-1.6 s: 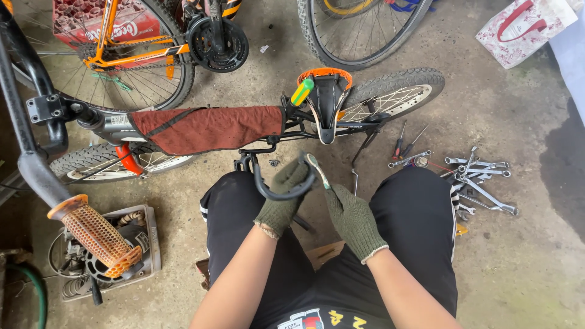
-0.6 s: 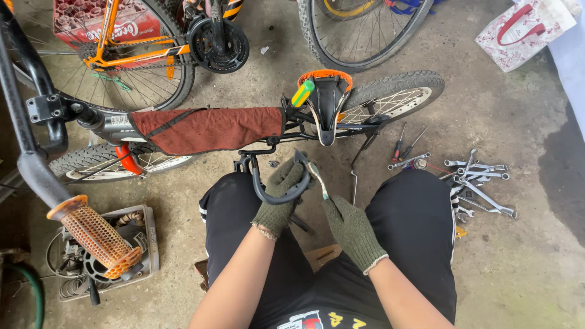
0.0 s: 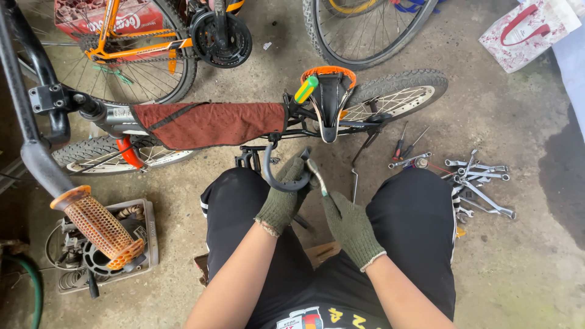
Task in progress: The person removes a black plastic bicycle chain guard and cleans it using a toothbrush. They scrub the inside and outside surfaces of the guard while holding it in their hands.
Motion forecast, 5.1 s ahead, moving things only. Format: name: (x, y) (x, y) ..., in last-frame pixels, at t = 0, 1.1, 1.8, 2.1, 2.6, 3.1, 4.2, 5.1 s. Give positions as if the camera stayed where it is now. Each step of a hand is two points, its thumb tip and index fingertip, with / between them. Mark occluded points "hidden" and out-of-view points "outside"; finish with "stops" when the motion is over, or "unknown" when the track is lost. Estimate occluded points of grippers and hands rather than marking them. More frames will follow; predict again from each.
curved black plastic guard: (287, 187) (283, 190) (277, 194) (278, 193) (279, 192) (284, 196) (282, 196) (286, 193)
white and green toothbrush: (323, 188) (314, 195) (314, 202) (299, 215) (303, 209) (310, 208) (307, 216) (311, 210)
left hand: (301, 164)/(301, 154) (300, 170)/(308, 159) (281, 172)/(294, 156) (274, 174)/(291, 159) (288, 161)/(304, 151) (294, 161)/(307, 152) stops
right hand: (325, 207)/(326, 198) (317, 213)/(320, 210) (315, 226)/(313, 223) (303, 234)/(301, 228) (305, 231)/(299, 236) (313, 227)/(306, 239) (317, 239)/(308, 245) (314, 245)/(308, 238)

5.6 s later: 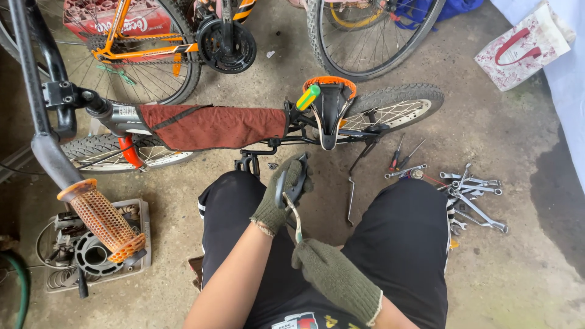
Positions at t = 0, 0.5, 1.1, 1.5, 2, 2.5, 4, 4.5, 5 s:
curved black plastic guard: (285, 199) (299, 187) (327, 188) (335, 182) (314, 177) (318, 179) (312, 172) stops
white and green toothbrush: (298, 229) (316, 223) (342, 185) (350, 184) (337, 186) (332, 190) (327, 199) (333, 189) (329, 196)
left hand: (297, 165)/(309, 156) (294, 162)/(300, 149) (311, 171)/(311, 165) (323, 182)/(320, 176) (321, 182)/(323, 184) (327, 188)/(326, 198) (316, 178)/(318, 189) (321, 183)/(322, 198) (319, 183)/(321, 195)
right hand: (305, 252)/(297, 263) (320, 246)/(312, 260) (326, 208)/(338, 193) (332, 202)/(335, 202) (332, 204)/(328, 197) (334, 211)/(334, 200) (331, 220)/(332, 211) (335, 208)/(336, 201) (331, 218)/(332, 208)

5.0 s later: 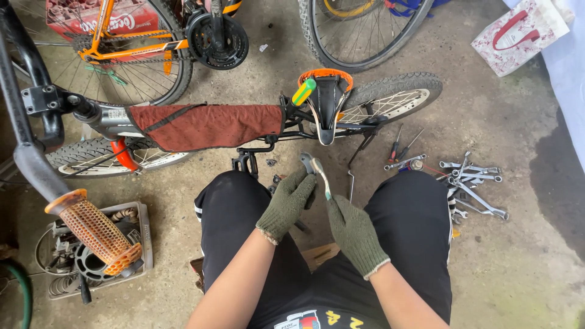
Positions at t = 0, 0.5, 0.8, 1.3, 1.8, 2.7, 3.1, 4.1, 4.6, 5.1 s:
curved black plastic guard: (308, 166) (314, 168) (312, 167) (313, 166) (316, 171) (318, 177) (321, 179) stops
left hand: (317, 176)/(319, 188) (324, 183)/(319, 188) (323, 181)/(319, 182) (322, 180)/(316, 178) (324, 185)/(316, 179) (322, 191)/(312, 189) (324, 192)/(314, 192) stops
right hand: (329, 211)/(331, 200) (332, 201)/(334, 198) (333, 209)/(338, 199) (335, 211)/(338, 201) (341, 202)/(346, 200) (344, 207)/(349, 199) (342, 207)/(345, 208) (338, 210)/(338, 206) (338, 207)/(343, 214) (339, 203)/(345, 211)

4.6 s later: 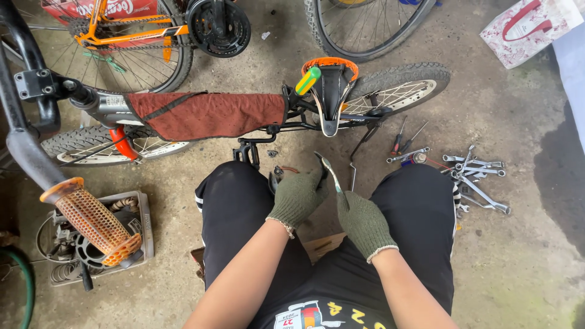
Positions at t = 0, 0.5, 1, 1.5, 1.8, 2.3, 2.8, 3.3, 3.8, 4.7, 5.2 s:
curved black plastic guard: (324, 173) (326, 175) (330, 177) (330, 176) (324, 171) (326, 171) (329, 173) (330, 173) (325, 172) (331, 199) (329, 167)
white and green toothbrush: (336, 184) (337, 182) (339, 182) (338, 180) (339, 186) (339, 181) (338, 178) (339, 178) (337, 184) (354, 176) (383, 165)
left hand: (326, 184)/(315, 183) (329, 187)/(319, 183) (331, 190)/(321, 185) (332, 187)/(321, 185) (327, 185)/(317, 180) (329, 181)/(319, 178) (332, 183)/(321, 181) (332, 183)/(321, 181) (328, 182)/(318, 177) (335, 201)/(332, 192) (324, 177)/(313, 147)
right hand: (340, 201)/(345, 207) (341, 196)/(348, 205) (343, 198)/(349, 207) (343, 198)/(348, 204) (342, 200)/(350, 209) (342, 198)/(349, 206) (341, 196)/(347, 204) (341, 197)/(347, 205) (340, 201)/(346, 207) (341, 190)/(349, 193) (384, 174)/(364, 175)

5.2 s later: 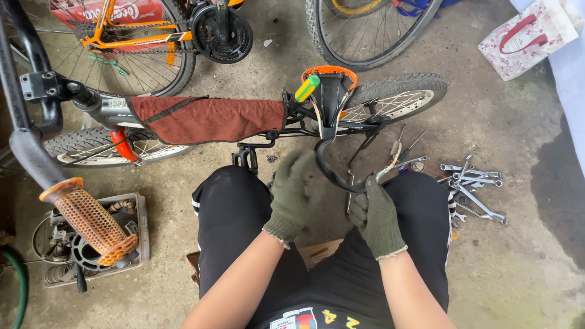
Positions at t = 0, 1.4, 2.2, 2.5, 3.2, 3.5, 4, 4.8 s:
curved black plastic guard: (329, 174) (308, 168) (308, 168) (304, 166) (312, 169) (309, 167) (309, 169) (286, 174)
white and green toothbrush: (382, 174) (327, 188) (333, 183) (337, 182) (329, 185) (333, 182) (334, 183) (343, 177)
left hand: (324, 184)/(315, 153) (307, 159)/(312, 171) (304, 159)/(308, 184) (300, 159)/(308, 175) (307, 163)/(314, 181) (301, 162)/(309, 167) (304, 161)/(312, 180) (277, 155)/(289, 163)
right hand: (383, 182)/(364, 183) (329, 204)/(326, 206) (336, 201)/(336, 197) (338, 200)/(339, 195) (331, 204)/(333, 196) (335, 200)/(336, 195) (333, 201)/(332, 198) (341, 196)/(339, 194)

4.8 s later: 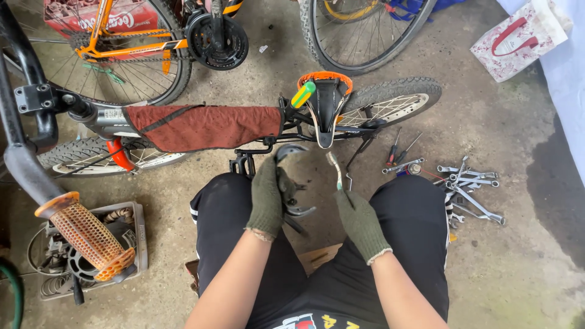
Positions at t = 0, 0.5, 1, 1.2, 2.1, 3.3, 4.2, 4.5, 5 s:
curved black plastic guard: (282, 178) (335, 185) (302, 201) (304, 200) (301, 210) (296, 208) (290, 205) (285, 205) (283, 209)
white and green toothbrush: (339, 180) (350, 172) (326, 188) (327, 188) (313, 197) (309, 196) (308, 207) (305, 214) (305, 218)
left hand: (273, 160)/(285, 167) (326, 187)/(333, 177) (305, 169)/(314, 163) (308, 173)/(314, 167) (303, 171)/(314, 166) (294, 172)/(305, 169) (284, 163)/(301, 164) (278, 161)/(296, 162) (274, 159)/(290, 162)
right hand: (338, 199)/(336, 197) (329, 197)/(345, 184) (325, 214)/(322, 199) (332, 212)/(328, 199) (318, 219)/(316, 210) (316, 217)/(310, 191) (308, 223)/(305, 199) (304, 228)/(299, 206) (305, 232)/(296, 212)

